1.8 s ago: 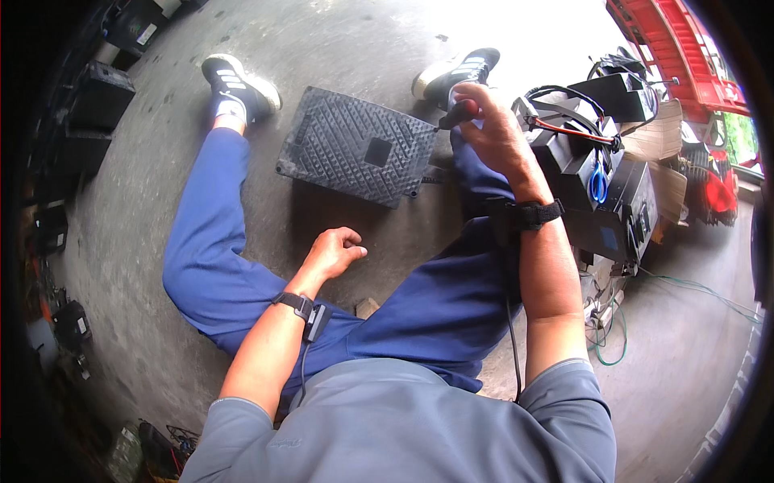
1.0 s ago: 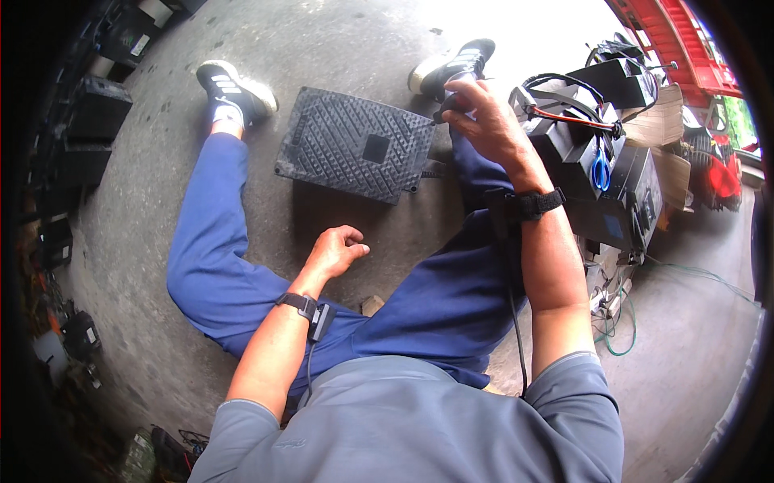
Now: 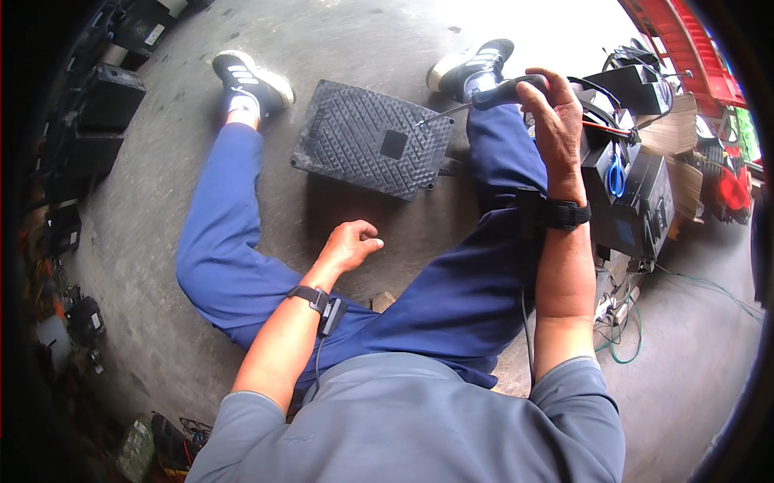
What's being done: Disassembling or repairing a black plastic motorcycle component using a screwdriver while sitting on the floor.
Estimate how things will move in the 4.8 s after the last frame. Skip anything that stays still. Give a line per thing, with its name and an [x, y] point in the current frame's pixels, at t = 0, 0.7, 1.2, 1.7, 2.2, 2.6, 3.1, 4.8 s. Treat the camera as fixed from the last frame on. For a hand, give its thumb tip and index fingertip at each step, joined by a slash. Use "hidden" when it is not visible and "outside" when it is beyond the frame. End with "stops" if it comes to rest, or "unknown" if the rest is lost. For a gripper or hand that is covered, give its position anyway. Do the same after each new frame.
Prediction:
red and black screwdriver: [486, 99] [441, 130] [445, 119] [416, 137] [410, 142] stops
small metal screw: [420, 123] [375, 183] [370, 191] [355, 201] [361, 206] [366, 217] hidden hidden
left hand: [378, 244]/[373, 234] [373, 195]/[374, 186] [366, 192]/[368, 189] [355, 206]/[353, 202] [358, 210]/[358, 205] [361, 220]/[363, 217] [357, 225]/[362, 233] [354, 235]/[350, 234]
right hand: [519, 86]/[524, 73] [479, 99]/[473, 91] [481, 95]/[478, 88] [438, 157]/[443, 136] [432, 173]/[433, 133] [384, 216]/[369, 192] [375, 233]/[379, 226] [467, 179]/[470, 173]

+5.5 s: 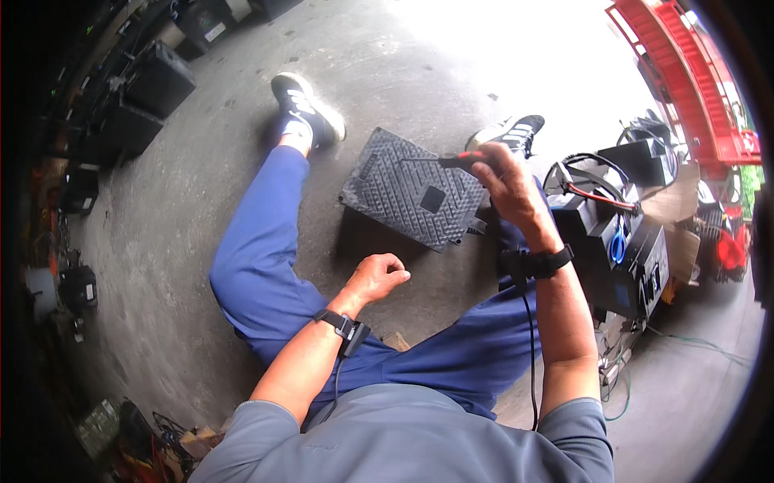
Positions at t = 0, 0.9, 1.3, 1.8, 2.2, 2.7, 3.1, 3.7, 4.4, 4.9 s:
red and black screwdriver: [450, 162] [376, 116] [378, 113] [373, 117] [380, 110] stops
left hand: [407, 276]/[400, 273] [420, 267]/[414, 266] [421, 268]/[415, 266] [412, 268]/[406, 266] [411, 267]/[405, 265] [410, 267]/[404, 265] [412, 266]/[406, 264] [412, 267]/[406, 264] [411, 266]/[405, 263] [361, 142]/[360, 99]
right hand: [475, 170]/[482, 150] [382, 121]/[384, 102] [378, 120]/[391, 106] [380, 116]/[379, 108] [374, 121]/[386, 110] [374, 124]/[386, 110] [380, 118]/[381, 111] [373, 121]/[380, 109] [392, 134]/[390, 98] [487, 211]/[483, 198]

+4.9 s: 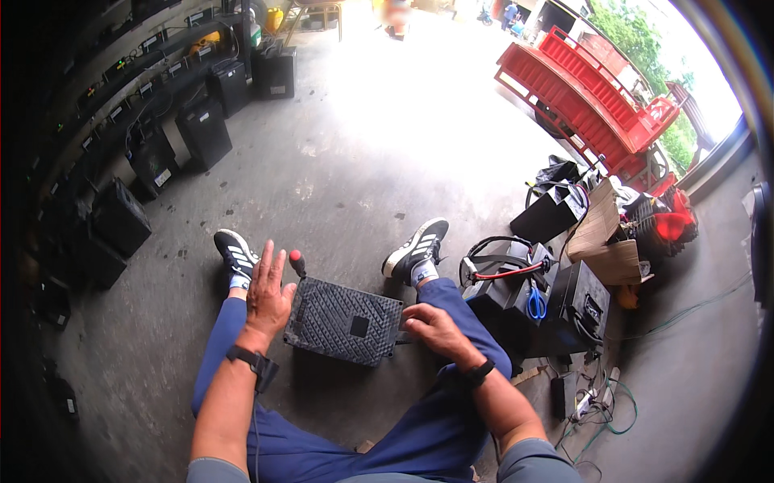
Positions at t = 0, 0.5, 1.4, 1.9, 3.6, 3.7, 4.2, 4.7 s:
left hand: [289, 289]/[281, 254] [290, 272]/[290, 246] [297, 262]/[288, 252] [299, 258]/[292, 236] [306, 269]/[283, 237] [304, 274]/[281, 245] [289, 245]/[275, 238] [287, 279]/[279, 272]
right hand: [404, 323]/[399, 312] [389, 326]/[388, 317] stops

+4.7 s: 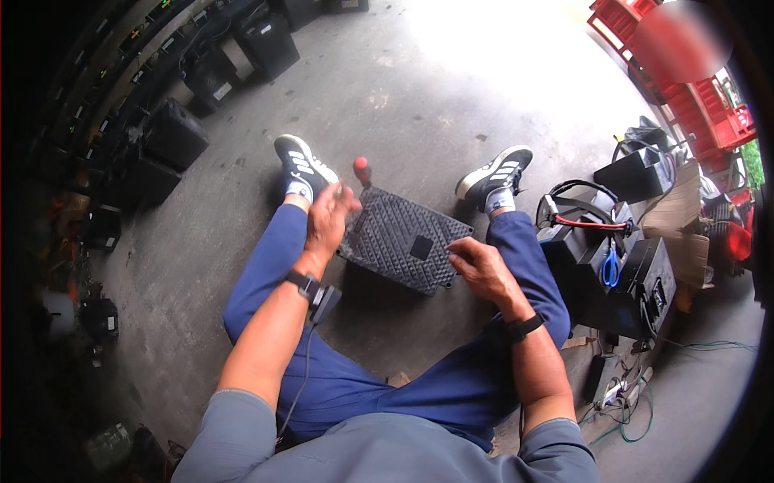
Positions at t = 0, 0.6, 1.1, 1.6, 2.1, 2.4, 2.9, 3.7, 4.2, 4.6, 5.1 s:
red and black screwdriver: [363, 173] [363, 173] [363, 173] [364, 173] [363, 171] [363, 171] [363, 171] [363, 171] [373, 165] [391, 174] [450, 260]
small metal screw: hidden hidden hidden hidden hidden hidden hidden hidden [358, 192] [358, 203] [389, 272]
left hand: [350, 190]/[343, 182] [342, 194]/[342, 186] [335, 172]/[347, 172] [335, 149]/[351, 148] [333, 145]/[345, 148] [333, 188]/[345, 198] [328, 161]/[346, 171] [389, 306]/[384, 293] [405, 297]/[401, 280] [388, 273]/[377, 255] [388, 278]/[389, 267]
right hand: [454, 258]/[454, 249] [451, 260]/[451, 251] [452, 261]/[451, 253] [449, 261]/[449, 252] [446, 263]/[444, 254] [445, 262]/[444, 254] [448, 263]/[447, 254] [371, 180]/[369, 144] [375, 157]/[376, 139] [408, 166]/[411, 142] [484, 249]/[480, 237]

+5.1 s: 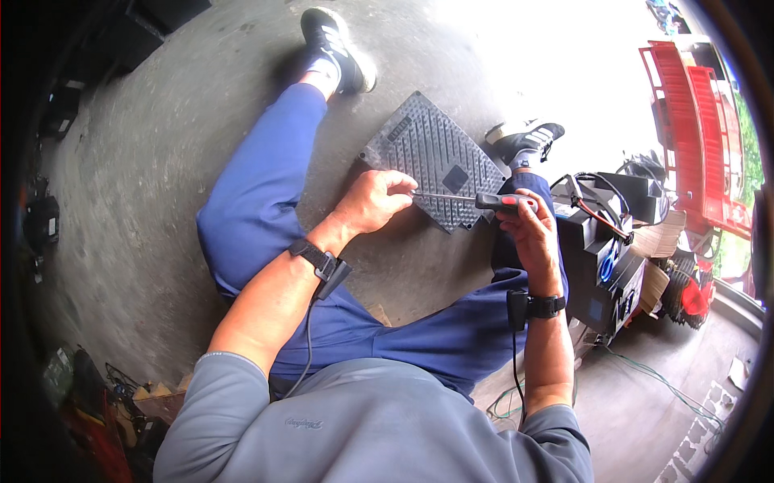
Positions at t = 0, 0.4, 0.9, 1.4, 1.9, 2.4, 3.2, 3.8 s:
red and black screwdriver: [484, 200] [475, 208] [460, 203] [431, 222] [438, 223] [446, 216] [442, 234] [440, 235]
small metal screw: [412, 193] [407, 195] [402, 187] [392, 184] [391, 173] [387, 174] [410, 226] [417, 233]
left hand: [409, 199]/[412, 187] [402, 202]/[404, 197] [395, 195]/[397, 189] [391, 186]/[390, 180] [384, 174]/[389, 169] [381, 175]/[385, 171] [404, 224]/[410, 221] [408, 236]/[412, 232]
right hand: [525, 203]/[519, 190] [515, 214]/[510, 200] [493, 216]/[491, 202] [447, 239]/[440, 227] [453, 238]/[444, 230] [448, 227]/[443, 230] [428, 235]/[422, 236] [423, 239]/[418, 239]

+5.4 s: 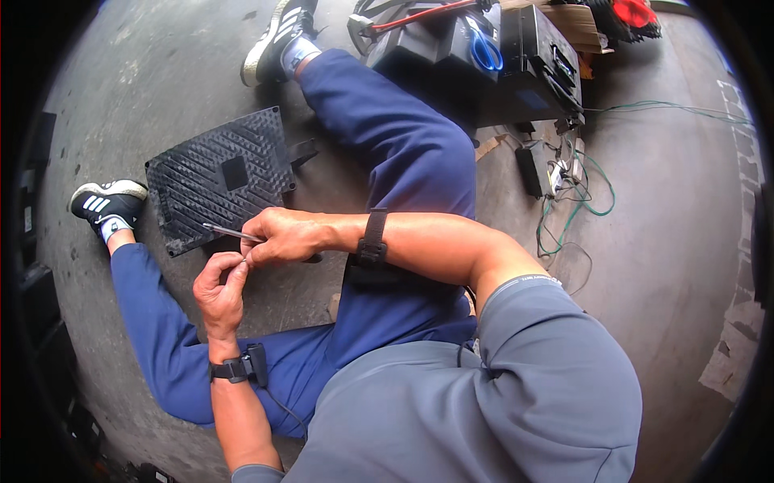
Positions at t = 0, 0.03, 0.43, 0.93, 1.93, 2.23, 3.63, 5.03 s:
red and black screwdriver: [252, 238] [252, 237] [255, 233] [262, 234] [269, 240] [281, 231] [285, 257] [287, 259]
small metal screw: [244, 258] [245, 258] [254, 254] [252, 252] [254, 255] [238, 265] [229, 263] [233, 269]
left hand: [242, 267]/[241, 262] [242, 267]/[241, 261] [251, 258]/[250, 256] [252, 259]/[252, 253] [254, 259]/[254, 256] [232, 270]/[238, 266] [226, 269]/[225, 262] [225, 274]/[225, 265]
right hand: [250, 266]/[254, 260] [249, 264]/[254, 260] [252, 263]/[259, 260] [253, 255]/[260, 258] [262, 262]/[266, 258] [287, 256]/[275, 234] [303, 266]/[284, 247] [307, 265]/[282, 244]

